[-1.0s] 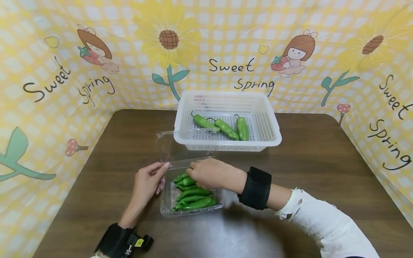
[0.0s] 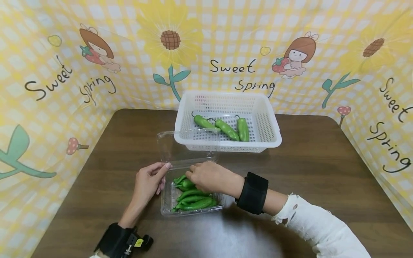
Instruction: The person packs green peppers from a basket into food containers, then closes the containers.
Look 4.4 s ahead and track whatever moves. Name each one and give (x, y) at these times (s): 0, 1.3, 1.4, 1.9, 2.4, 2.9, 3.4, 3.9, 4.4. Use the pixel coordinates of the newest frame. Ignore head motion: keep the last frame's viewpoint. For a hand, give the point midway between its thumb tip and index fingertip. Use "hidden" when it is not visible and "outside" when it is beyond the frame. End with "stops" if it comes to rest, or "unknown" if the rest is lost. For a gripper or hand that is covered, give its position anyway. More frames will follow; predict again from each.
large green pepper: (243, 130) (243, 130) (243, 130) (243, 130) (243, 130) (243, 130) (240, 131) (240, 129) (239, 120)
right hand: (186, 178) (205, 114) (210, 106) (223, 105) (231, 111) (234, 121) (233, 125) (229, 122) (228, 116)

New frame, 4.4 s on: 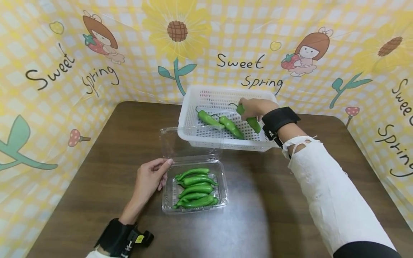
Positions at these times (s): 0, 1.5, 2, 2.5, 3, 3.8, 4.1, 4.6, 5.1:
large green pepper: (250, 119) (263, 123) (264, 126) (257, 133) (236, 147) (202, 166) (195, 169) (190, 171) (188, 171)
right hand: (234, 113) (244, 117) (244, 120) (240, 129) (220, 146) (194, 167) (189, 169) (186, 173) (183, 173)

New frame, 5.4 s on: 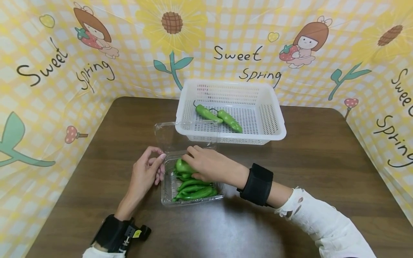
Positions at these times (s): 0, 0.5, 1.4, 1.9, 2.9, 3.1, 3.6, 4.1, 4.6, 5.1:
large green pepper: (186, 166) (188, 167) (198, 169) stops
right hand: (182, 168) (182, 167) (193, 127) (207, 103) (229, 85) (230, 89) (230, 103) (225, 114) (224, 125) (224, 126)

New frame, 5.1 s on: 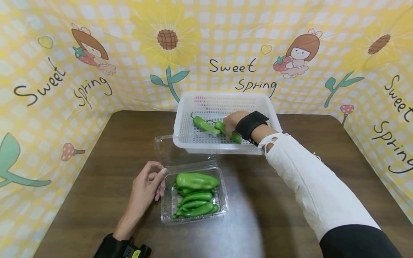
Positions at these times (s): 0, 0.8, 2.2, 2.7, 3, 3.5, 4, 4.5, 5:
large green pepper with long stem: (226, 131) (234, 125) (249, 123) (252, 130) (255, 132) (259, 137) (258, 147) (239, 161) (218, 179)
right hand: (222, 136) (228, 128) (243, 127) (246, 133) (248, 136) (254, 142) (252, 152) (235, 166) (216, 183)

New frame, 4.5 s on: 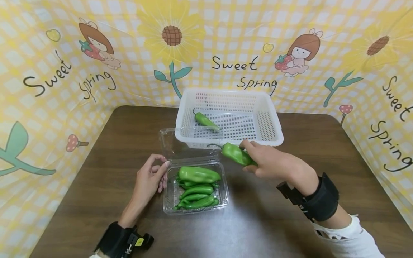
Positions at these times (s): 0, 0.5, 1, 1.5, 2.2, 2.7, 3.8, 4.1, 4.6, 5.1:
large green pepper with long stem: (239, 156) (219, 172) (204, 183) (196, 187) (195, 188) (195, 188) (194, 190) (194, 190) (198, 191) (198, 191)
right hand: (235, 161) (217, 177) (204, 185) (196, 187) (196, 189) (198, 186) (196, 189) (194, 183) (212, 140) (231, 107)

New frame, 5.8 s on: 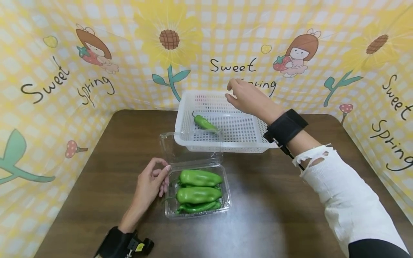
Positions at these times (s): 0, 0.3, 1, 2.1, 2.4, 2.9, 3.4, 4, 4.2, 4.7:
green pepper with curved stem: (205, 123) (205, 123) (205, 123) (203, 121) (202, 122) (208, 126) (216, 123) (225, 118) (229, 117) (235, 118)
right hand: (221, 94) (216, 96) (206, 109) (201, 130) (200, 131) (206, 128) (214, 128) (221, 123) (224, 123) (229, 122)

